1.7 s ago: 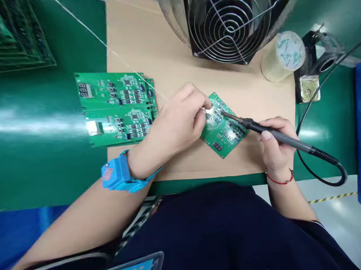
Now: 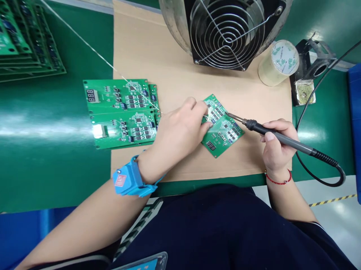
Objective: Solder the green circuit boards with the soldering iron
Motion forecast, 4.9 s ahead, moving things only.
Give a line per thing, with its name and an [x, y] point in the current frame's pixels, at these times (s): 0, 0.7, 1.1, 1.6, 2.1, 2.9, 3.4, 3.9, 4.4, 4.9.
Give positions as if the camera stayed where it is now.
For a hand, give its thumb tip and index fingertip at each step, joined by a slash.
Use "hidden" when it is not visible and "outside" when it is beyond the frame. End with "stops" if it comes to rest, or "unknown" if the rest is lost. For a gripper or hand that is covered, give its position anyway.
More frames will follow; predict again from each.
soldering iron: [282, 138] [280, 143] [279, 144] [279, 144] [278, 144] [258, 143] [246, 141] [263, 128] [278, 147] [276, 152]
thin solder wire: [127, 80] [154, 66] [143, 71] [140, 70] [141, 66] hidden hidden outside outside [86, 14]
green circuit board: [215, 126] [203, 114] [203, 114] [203, 114] [204, 114] [203, 110] [205, 110] [206, 111] [207, 119] [205, 118]
left hand: [206, 121]/[204, 116] [206, 116]/[211, 120] [210, 116]/[213, 121] [208, 114]/[209, 122] [211, 118]/[212, 126] [225, 138]/[222, 145] [227, 141]/[221, 147] [217, 132]/[211, 137] [195, 113]/[200, 119] [189, 107]/[198, 111]
right hand: [265, 133]/[263, 127] [260, 138]/[257, 136] [259, 138]/[255, 134] [258, 138]/[256, 135] [257, 139]/[255, 135] [241, 136]/[236, 124] [230, 138]/[227, 120] [249, 125]/[253, 107] [268, 144]/[269, 134] [260, 148]/[259, 141]

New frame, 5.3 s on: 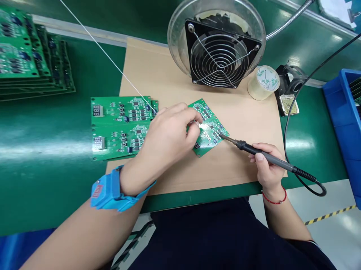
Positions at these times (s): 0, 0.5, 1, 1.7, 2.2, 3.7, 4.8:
soldering iron: [266, 156] [266, 156] [271, 158] [269, 157] [274, 155] [336, 98] [336, 98]
thin solder wire: [121, 72] [124, 80] [132, 67] [147, 77] outside stops
green circuit board: [202, 128] [202, 128] [202, 127] [201, 124] [200, 127] [210, 131] [138, 111]
small stack of green circuit boards: [121, 127] [121, 127] [121, 127] [121, 127] [121, 127] [121, 127] [131, 135]
left hand: [191, 122]/[199, 126] [194, 122]/[198, 126] [195, 126]/[198, 133] [207, 131]/[207, 137] [186, 113]/[164, 57] [205, 117]/[199, 106] [130, 102]/[112, 106]
right hand: [254, 154]/[251, 147] [254, 154]/[252, 146] [262, 155]/[259, 148] [258, 153]/[256, 148] [264, 154]/[262, 147] [296, 114]/[301, 102] [267, 122]/[262, 116]

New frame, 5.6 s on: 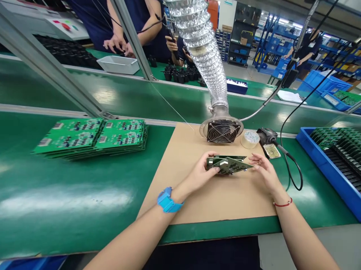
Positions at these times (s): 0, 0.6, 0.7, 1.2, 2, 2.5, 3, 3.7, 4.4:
green circuit board: [230, 167] [224, 161] [224, 164] [220, 168] [223, 167] [224, 167] [224, 166] [230, 162] [228, 159]
small stack of green circuit boards: [227, 160] [226, 152] [224, 156] [221, 160] [224, 159] [225, 159] [225, 157] [228, 154] [227, 150]
left hand: [220, 168]/[216, 156] [219, 169]/[214, 152] [218, 169]/[212, 156] [216, 168]/[211, 151] [218, 170]/[214, 158] [217, 166]/[216, 160] [213, 164]/[211, 156] [219, 168]/[220, 154] [221, 168]/[221, 155]
right hand: [254, 166]/[252, 155] [229, 166]/[235, 147] [227, 171]/[232, 152] [224, 173]/[231, 151] [224, 172]/[234, 151] [230, 168]/[233, 155] [231, 167]/[233, 156] [231, 164]/[233, 155] [229, 164]/[231, 154]

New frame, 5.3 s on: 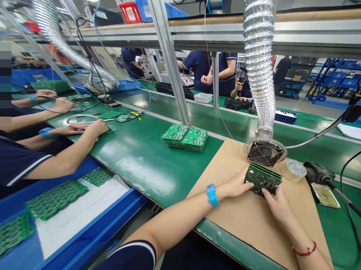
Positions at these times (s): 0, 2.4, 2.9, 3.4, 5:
tall stack of green circuit boards: [195, 140] [195, 140] [195, 140] [199, 137] [170, 163]
left hand: [255, 187]/[260, 169] [193, 129]/[188, 130] [181, 142]/[183, 147] [187, 141]/[190, 143] [165, 185]/[161, 152]
right hand: [263, 187]/[266, 178] [259, 190]/[262, 177] [228, 156]/[228, 155] [207, 134]/[207, 138] [175, 179]/[185, 148]

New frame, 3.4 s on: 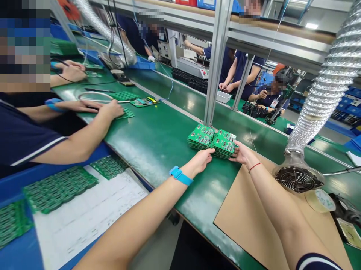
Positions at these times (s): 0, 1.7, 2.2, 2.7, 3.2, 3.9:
tall stack of green circuit boards: [225, 144] [203, 172] [206, 168] [204, 167] [205, 171] [207, 173]
left hand: [213, 146]/[214, 148] [199, 198]/[190, 156] [205, 176]/[193, 145] [203, 189]/[187, 151] [200, 193]/[183, 154] [208, 192]/[188, 154]
right hand: [233, 142]/[231, 146] [210, 193]/[217, 156] [208, 180]/[216, 147] [207, 193]/[218, 150] [206, 200]/[222, 153] [208, 200]/[224, 154]

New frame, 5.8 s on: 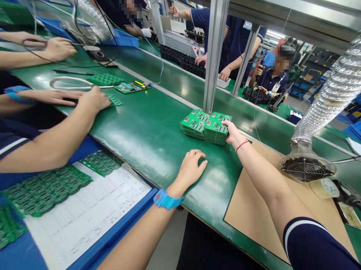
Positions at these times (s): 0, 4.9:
right hand: [220, 122]/[218, 124] outside

